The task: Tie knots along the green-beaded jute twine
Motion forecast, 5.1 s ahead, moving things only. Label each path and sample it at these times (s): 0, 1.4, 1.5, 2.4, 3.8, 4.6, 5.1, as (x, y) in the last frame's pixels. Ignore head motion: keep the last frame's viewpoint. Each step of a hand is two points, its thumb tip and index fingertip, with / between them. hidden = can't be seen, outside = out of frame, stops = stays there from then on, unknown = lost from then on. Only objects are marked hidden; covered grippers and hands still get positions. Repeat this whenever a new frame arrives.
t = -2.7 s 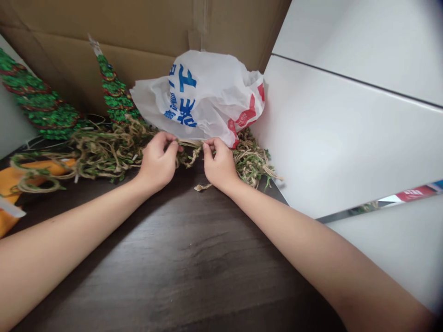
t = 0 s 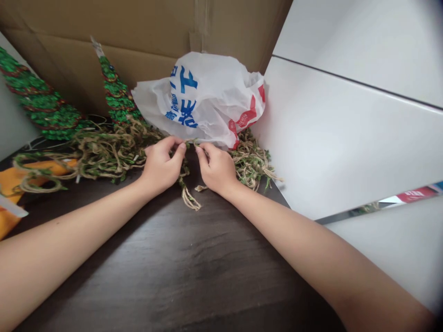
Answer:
left hand: (186, 146)/(188, 153) (194, 152)/(189, 146) (195, 152)/(189, 147) (197, 146)/(193, 153) (197, 149)/(195, 153) (198, 150)/(191, 150) (197, 155)/(190, 150)
right hand: (196, 148)/(195, 157) (197, 150)/(194, 158) (198, 150)/(193, 156) (192, 157)/(189, 157) (201, 153)/(193, 152) (195, 149)/(190, 155) (194, 151)/(189, 159)

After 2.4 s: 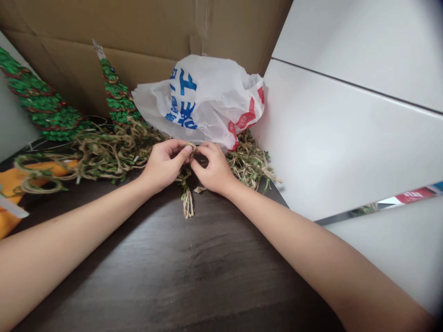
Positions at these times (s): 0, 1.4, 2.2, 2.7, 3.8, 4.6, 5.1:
left hand: (196, 148)/(193, 154) (196, 150)/(195, 154) (198, 151)/(190, 151) (197, 156)/(190, 151) (196, 152)/(193, 154) (197, 157)/(195, 149) (198, 157)/(196, 150)
right hand: (192, 159)/(189, 158) (201, 154)/(193, 153) (195, 151)/(189, 156) (194, 152)/(189, 160) (197, 156)/(190, 145) (198, 148)/(196, 154) (198, 150)/(198, 143)

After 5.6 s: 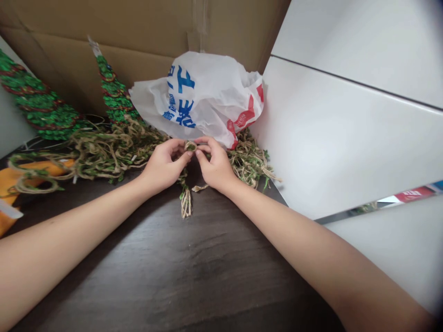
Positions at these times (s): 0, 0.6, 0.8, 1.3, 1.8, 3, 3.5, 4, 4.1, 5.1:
left hand: (196, 153)/(193, 151) (192, 155)/(193, 159) (191, 154)/(193, 159) (191, 152)/(192, 150) (192, 152)/(194, 147) (195, 155)/(195, 149) (190, 153)/(194, 154) (192, 155)/(186, 161) stops
right hand: (195, 151)/(192, 143) (194, 151)/(194, 156) (192, 150)/(193, 156) (195, 147)/(198, 158) (191, 152)/(192, 161) (195, 152)/(193, 160) (195, 149)/(194, 158) (193, 151)/(192, 161) (194, 150)/(195, 160) (199, 145)/(198, 155)

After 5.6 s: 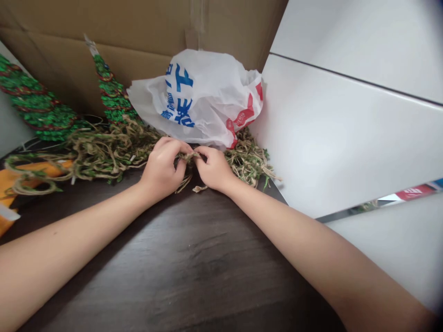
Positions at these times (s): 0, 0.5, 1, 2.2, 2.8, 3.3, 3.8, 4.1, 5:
green-beaded jute twine: (191, 156) (195, 149) (192, 150) (192, 149) (191, 152) (196, 152) (188, 147) (193, 151) (188, 147)
left hand: (186, 156)/(189, 159) (188, 153)/(189, 153) (186, 153)/(187, 153) (189, 151)/(188, 154) (184, 149)/(185, 151) (192, 155)/(194, 157) (171, 139)/(173, 140) (189, 153)/(191, 151) (170, 135)/(166, 137)
right hand: (193, 155)/(188, 163) (198, 145)/(195, 155) (195, 148)/(194, 157) (193, 147)/(189, 156) (193, 151)/(191, 159) (196, 147)/(196, 159) (203, 143)/(199, 152) (196, 146)/(193, 154) (203, 144)/(200, 155)

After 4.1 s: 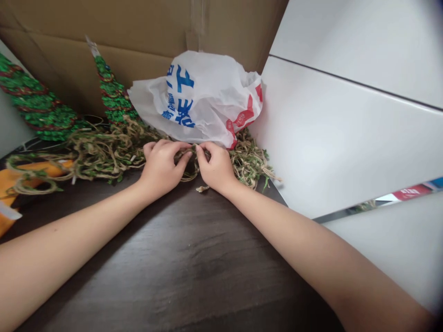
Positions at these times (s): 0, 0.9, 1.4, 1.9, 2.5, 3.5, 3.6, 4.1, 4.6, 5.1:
left hand: (189, 154)/(191, 151) (170, 136)/(167, 137) (194, 153)/(192, 155) (187, 152)/(190, 156) (190, 151)/(190, 155) (179, 148)/(172, 129) (191, 155)/(191, 141) (188, 150)/(188, 146) (186, 150)/(189, 149) (188, 151)/(192, 151)
right hand: (196, 146)/(193, 154) (203, 145)/(201, 155) (196, 148)/(193, 156) (195, 151)/(195, 160) (193, 149)/(190, 159) (202, 143)/(200, 147) (198, 144)/(197, 149) (188, 155)/(186, 148) (188, 154)/(191, 156) (189, 154)/(192, 150)

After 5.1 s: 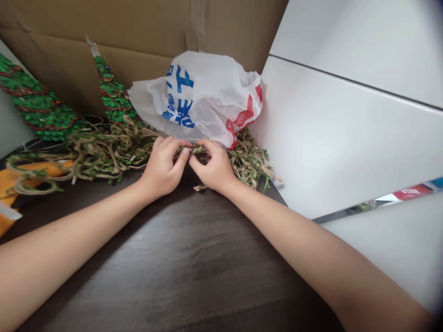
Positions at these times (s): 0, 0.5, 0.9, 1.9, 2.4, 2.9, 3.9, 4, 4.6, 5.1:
left hand: (188, 151)/(192, 151) (178, 145)/(180, 152) (173, 144)/(177, 150) (189, 153)/(192, 143) (182, 149)/(189, 150) (185, 151)/(194, 146) (183, 151)/(192, 152) (182, 150)/(190, 152) (190, 153)/(194, 154) (184, 149)/(188, 156)
right hand: (189, 155)/(192, 150) (197, 148)/(193, 151) (201, 144)/(196, 153) (196, 146)/(192, 152) (199, 144)/(198, 153) (195, 159)/(189, 134) (194, 152)/(190, 154) (192, 153)/(190, 159) (195, 145)/(196, 154) (194, 145)/(194, 155)

